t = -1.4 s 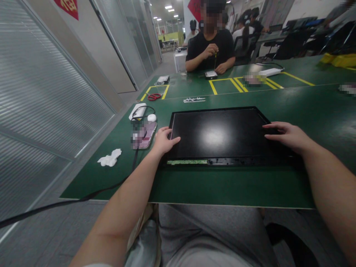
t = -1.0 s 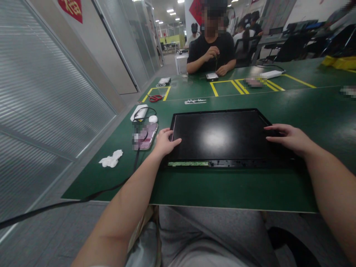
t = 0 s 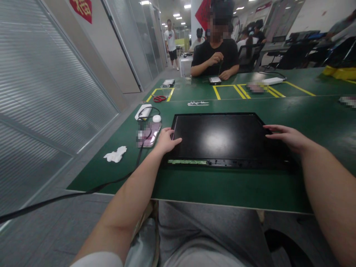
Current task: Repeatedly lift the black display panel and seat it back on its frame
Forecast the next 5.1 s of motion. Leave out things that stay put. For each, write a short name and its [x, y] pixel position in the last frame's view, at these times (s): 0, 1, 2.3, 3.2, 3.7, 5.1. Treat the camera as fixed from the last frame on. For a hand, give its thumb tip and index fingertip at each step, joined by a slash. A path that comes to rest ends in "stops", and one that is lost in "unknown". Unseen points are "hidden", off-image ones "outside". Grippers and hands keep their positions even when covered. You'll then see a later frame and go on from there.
left hand: [180, 140]/[176, 133] [180, 141]/[175, 133] [180, 139]/[176, 130] [176, 135]/[174, 123] [171, 130]/[168, 123] [179, 128]/[178, 121]

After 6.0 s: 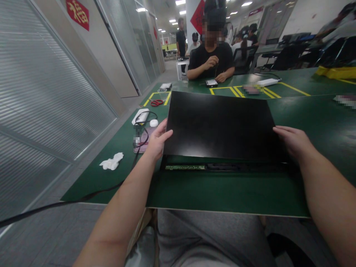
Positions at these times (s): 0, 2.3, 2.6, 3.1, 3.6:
black display panel: [221, 126] hidden [302, 122] [280, 120] [259, 117]
left hand: [174, 132]/[172, 119] [178, 142]/[178, 137] [179, 143]/[179, 138] [178, 143]/[178, 137] [162, 123]/[168, 125]

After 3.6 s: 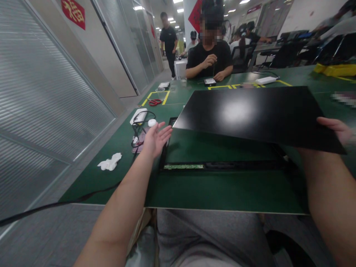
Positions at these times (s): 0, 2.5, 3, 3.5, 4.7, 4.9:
black display panel: [257, 116] [220, 130] [223, 126] [223, 127] stops
right hand: [313, 121]/[315, 118] [264, 134]/[270, 126] [267, 131]/[275, 121] [270, 130]/[277, 120] [267, 133]/[273, 122] [268, 133]/[274, 121]

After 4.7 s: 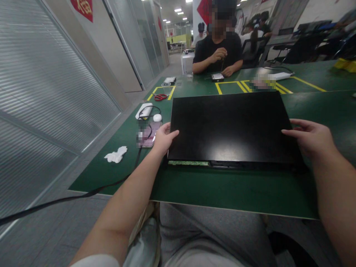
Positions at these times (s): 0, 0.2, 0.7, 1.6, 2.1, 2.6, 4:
right hand: [277, 132]/[285, 121] [279, 133]/[286, 121] [279, 132]/[287, 120] [272, 133]/[282, 121] stops

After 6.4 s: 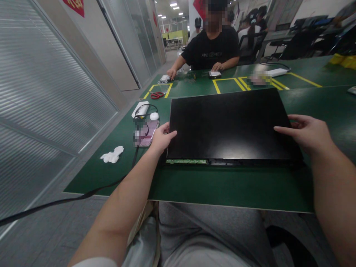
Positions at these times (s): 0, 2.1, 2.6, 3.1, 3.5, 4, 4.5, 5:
black display panel: [229, 125] [225, 129] [224, 131] [223, 133] stops
right hand: [270, 129]/[281, 119] [266, 130]/[275, 122] [265, 131]/[272, 124] [263, 132]/[270, 127] [262, 133]/[270, 127] [262, 133]/[268, 129] stops

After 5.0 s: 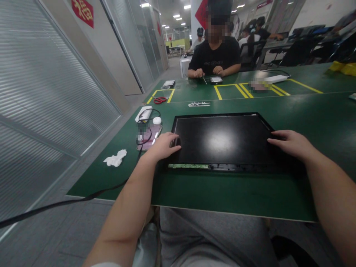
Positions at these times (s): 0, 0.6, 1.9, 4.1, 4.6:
left hand: [180, 147]/[180, 138] [184, 162]/[186, 140] [180, 160]/[192, 144] [171, 142]/[176, 136] [170, 142]/[172, 140]

